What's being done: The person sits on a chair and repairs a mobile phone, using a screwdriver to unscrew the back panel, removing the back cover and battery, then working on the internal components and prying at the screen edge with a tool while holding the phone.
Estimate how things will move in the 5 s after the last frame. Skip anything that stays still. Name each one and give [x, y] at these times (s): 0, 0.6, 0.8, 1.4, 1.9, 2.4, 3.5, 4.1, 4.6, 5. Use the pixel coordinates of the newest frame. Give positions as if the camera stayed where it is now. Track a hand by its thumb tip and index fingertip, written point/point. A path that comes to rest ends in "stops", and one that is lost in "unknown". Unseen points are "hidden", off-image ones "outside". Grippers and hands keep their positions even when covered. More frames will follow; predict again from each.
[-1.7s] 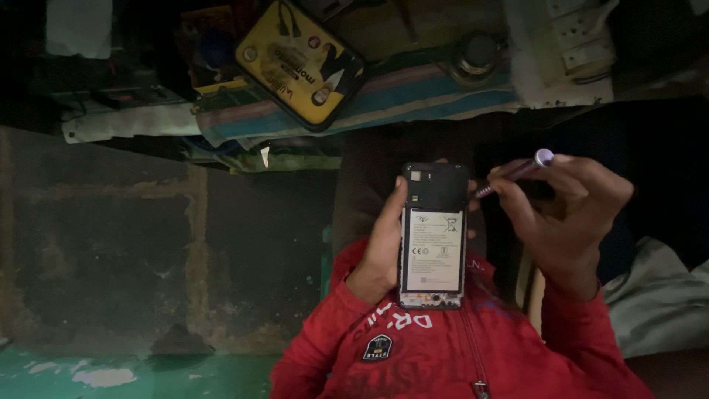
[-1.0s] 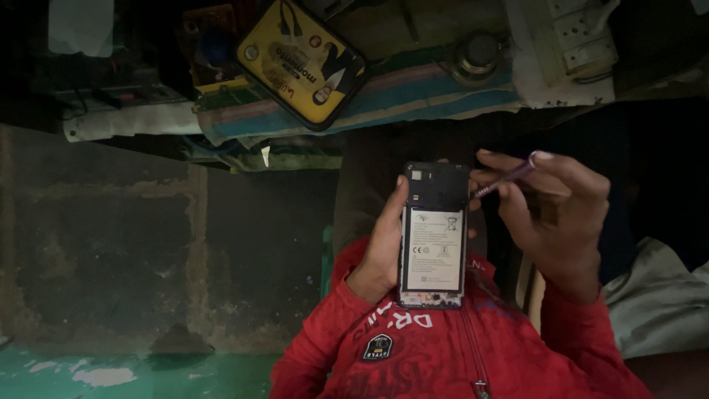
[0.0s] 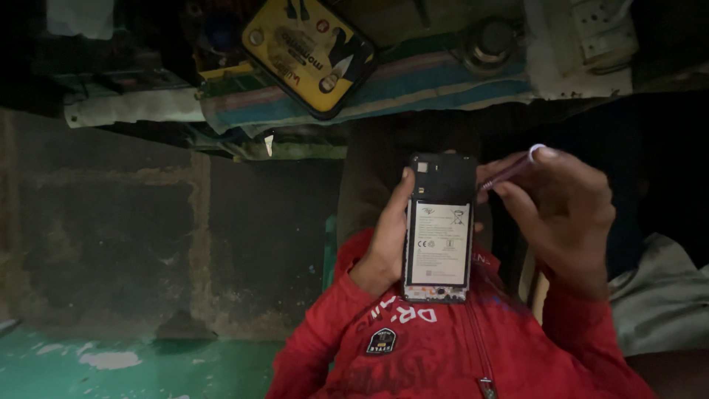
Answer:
opened smartphone with white battery: [440, 228] [437, 229] [437, 229] [436, 226] [436, 222] [439, 222] [444, 217] [423, 211] [424, 208] [432, 208]
purple precision screwdriver: [508, 171] [516, 167] [521, 167] [516, 183] hidden hidden hidden [576, 74] [548, 10] [547, 195]
black plastic motherboard cover: [444, 177] [439, 179] [439, 178] [435, 176] [434, 174] [437, 177] [440, 175] [416, 167] [418, 163] [430, 167]
left hand: [404, 167]/[452, 155] [393, 169]/[448, 154] [392, 167]/[450, 156] [393, 167]/[447, 149] [396, 174]/[441, 153] [407, 177]/[447, 153] [450, 193]/[446, 181] [429, 182]/[427, 165] [430, 177]/[428, 157] [408, 173]/[440, 163]
right hand: [498, 194]/[538, 151] [505, 191]/[558, 146] [517, 176]/[567, 140] [499, 185]/[526, 161] [465, 196]/[476, 181] [468, 202]/[476, 187] [478, 199]/[476, 190] [553, 70]/[553, 73] [531, 2]/outside [587, 152]/[577, 154]

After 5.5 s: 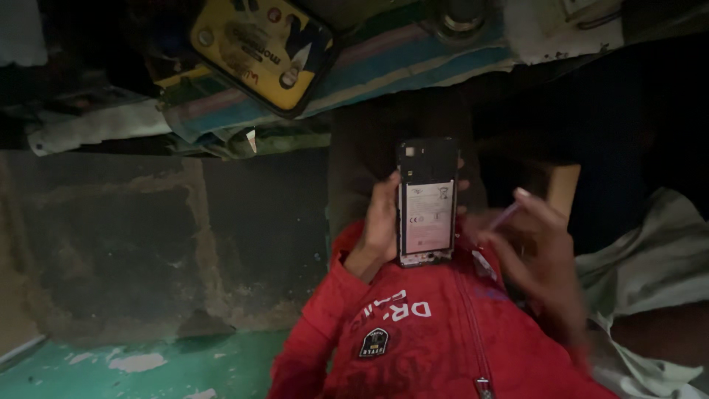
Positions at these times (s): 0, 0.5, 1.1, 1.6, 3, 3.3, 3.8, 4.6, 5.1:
opened smartphone with white battery: [428, 203] [440, 205] [441, 206] [438, 206] [448, 210] [450, 212] [452, 209] [445, 209] [445, 209]
purple precision screwdriver: [500, 218] [482, 190] [475, 193] [474, 197] [476, 184] [482, 190] [475, 192] [470, 183] [472, 174]
black plastic motherboard cover: [428, 160] [444, 160] [446, 160] [448, 158] [451, 165] [450, 169] [455, 166] [449, 164] [447, 164]
left hand: [395, 175]/[438, 157] [410, 176]/[442, 180] [412, 177]/[447, 181] [415, 176]/[451, 186] [421, 181]/[462, 188] [417, 185]/[463, 189] [425, 180]/[468, 188] [412, 178]/[464, 183] [410, 177]/[463, 182]
right hand: [488, 233]/[506, 191] [459, 190]/[520, 190] [455, 196]/[511, 197] [457, 200]/[472, 184] [463, 192]/[510, 171] [472, 204]/[516, 185] [486, 202]/[515, 188] [481, 187]/[506, 167] [497, 172]/[512, 155]

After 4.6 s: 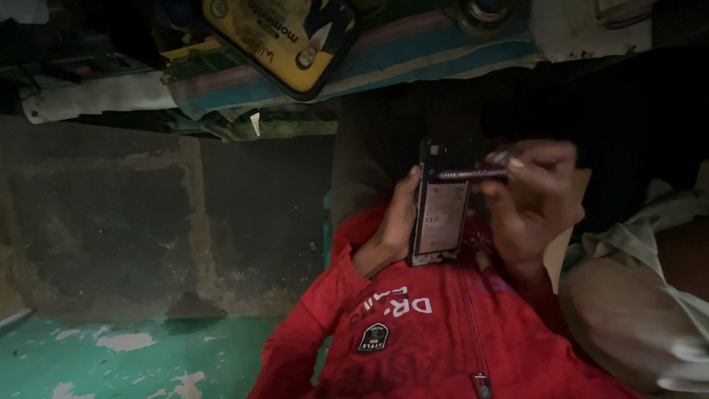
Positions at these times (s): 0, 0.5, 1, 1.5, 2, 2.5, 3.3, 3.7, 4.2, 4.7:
opened smartphone with white battery: [443, 202] [442, 202] [442, 203] [436, 203] [431, 206] [433, 201] [432, 199] [431, 202] [433, 197] [428, 197]
purple precision screwdriver: [473, 174] [475, 165] [483, 159] [445, 175] [433, 193] [447, 203] [445, 193] [435, 190] [504, 187] [493, 170]
black plastic motherboard cover: [450, 156] [447, 156] [444, 158] [441, 154] [439, 153] [445, 155] [442, 150] [441, 152] [459, 161] [454, 204]
left hand: [412, 168]/[463, 177] [409, 167]/[463, 175] [421, 168]/[458, 173] [410, 168]/[455, 183] [413, 171]/[443, 189] [414, 182]/[449, 190] [422, 176]/[446, 157] [431, 175]/[444, 181] [438, 175]/[425, 136] [435, 174]/[401, 123]
right hand: [483, 179]/[511, 159] [501, 165]/[517, 149] [493, 169]/[493, 145] [451, 183]/[453, 169] [436, 196]/[442, 175] [447, 199]/[449, 182] [436, 197]/[447, 176] [435, 196]/[444, 171] [476, 185]/[483, 181] [482, 165]/[480, 168]

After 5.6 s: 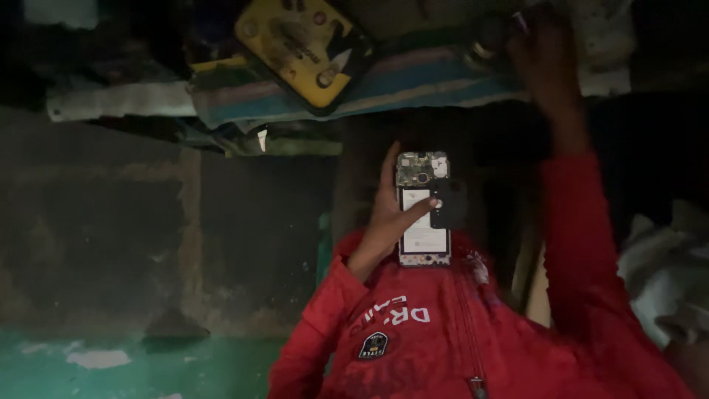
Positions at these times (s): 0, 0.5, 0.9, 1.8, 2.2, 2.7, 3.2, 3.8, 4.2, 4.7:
opened smartphone with white battery: [423, 209] [427, 206] [423, 211] [409, 199] [418, 206] [427, 209] [427, 212] [417, 208] stops
purple precision screwdriver: [521, 23] [562, 51] [496, 196] [447, 178] [442, 165] [455, 181] [464, 176] [444, 154] [453, 146] [452, 149]
green phone circuit board: [422, 168] [425, 165] [425, 173] [399, 162] [412, 172] [435, 174] [437, 177] [414, 165] [420, 163] [423, 165]
left hand: [437, 200]/[399, 140] [440, 198]/[402, 141] [438, 204]/[401, 146] [388, 178]/[396, 161] [409, 193]/[416, 170] [431, 198]/[435, 162] [425, 198]/[432, 167] [394, 172]/[429, 166] [400, 174]/[431, 160] [401, 172]/[432, 162]
right hand: [508, 20]/[515, 32] [539, 52]/[540, 63] [479, 203]/[474, 201] [426, 185]/[430, 171] [431, 178]/[439, 157] [451, 184]/[454, 169] [447, 191]/[458, 178] [431, 169]/[436, 154] [437, 163]/[438, 155] [439, 165]/[438, 155]

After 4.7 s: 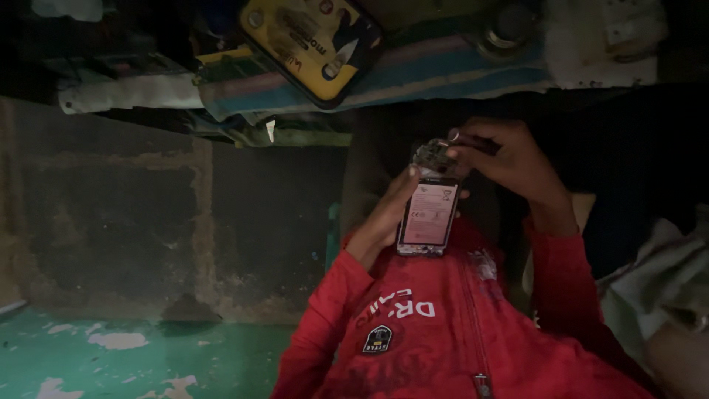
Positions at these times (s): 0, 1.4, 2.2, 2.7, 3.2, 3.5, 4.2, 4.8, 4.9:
opened smartphone with white battery: [430, 204] [428, 217] [436, 223] [441, 223] [428, 210] [417, 205] [420, 204] [434, 201] [434, 201]
purple precision screwdriver: [466, 140] [450, 220] [451, 241] [467, 243] [495, 152] [485, 102] [467, 174] [449, 196] [448, 197]
green phone circuit board: [435, 156] [439, 189] [454, 201] [454, 199] [447, 164] [433, 115] hidden hidden hidden
left hand: [413, 164]/[445, 153] [423, 196]/[427, 201] [443, 211]/[439, 219] [438, 210]/[435, 222] [408, 181]/[424, 188] [390, 173]/[412, 180] [393, 172]/[414, 169] [419, 225]/[420, 191] [413, 219]/[419, 185]
right hand: [453, 156]/[452, 146] [449, 209]/[458, 200] [452, 223]/[461, 216] [459, 217]/[474, 208] [484, 171]/[485, 160] [469, 115]/[470, 116] [451, 182]/[452, 178] [438, 205]/[448, 184] [436, 206]/[445, 184]

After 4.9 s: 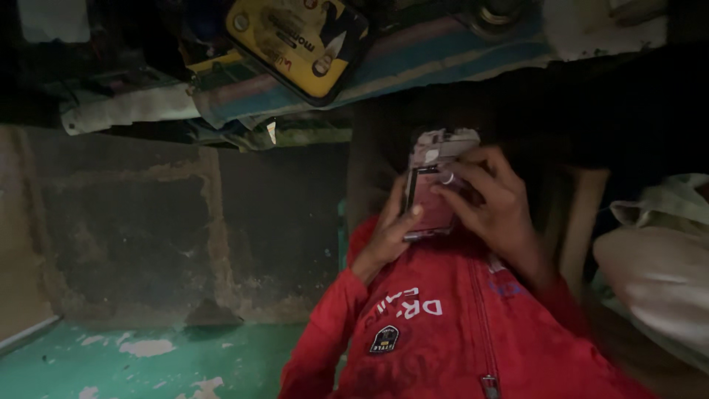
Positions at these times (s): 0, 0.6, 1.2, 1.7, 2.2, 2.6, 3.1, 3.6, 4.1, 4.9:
opened smartphone with white battery: [438, 185] [443, 186] [445, 189] [451, 203] [456, 206] [458, 211] [428, 192] [413, 159] [411, 160] [419, 155]
purple precision screwdriver: [451, 180] [517, 199] [502, 209] [499, 143] [503, 148] [509, 163] [522, 162] [494, 243] [489, 240] [468, 231]
left hand: [418, 205]/[422, 171] [412, 205]/[437, 173] [413, 204]/[438, 174] [429, 219]/[455, 187] [436, 219]/[459, 192] [436, 219]/[451, 187] [401, 187]/[432, 166] [377, 151]/[424, 132] [375, 153]/[421, 135] [394, 151]/[421, 135]
right hand: [439, 191]/[447, 166] [520, 213]/[506, 190] [494, 224]/[492, 193] [497, 122]/[492, 160] [504, 128]/[499, 166] [509, 142]/[505, 175] [522, 158]/[509, 165] [481, 234]/[489, 226] [477, 233]/[484, 226] [456, 230]/[460, 223]

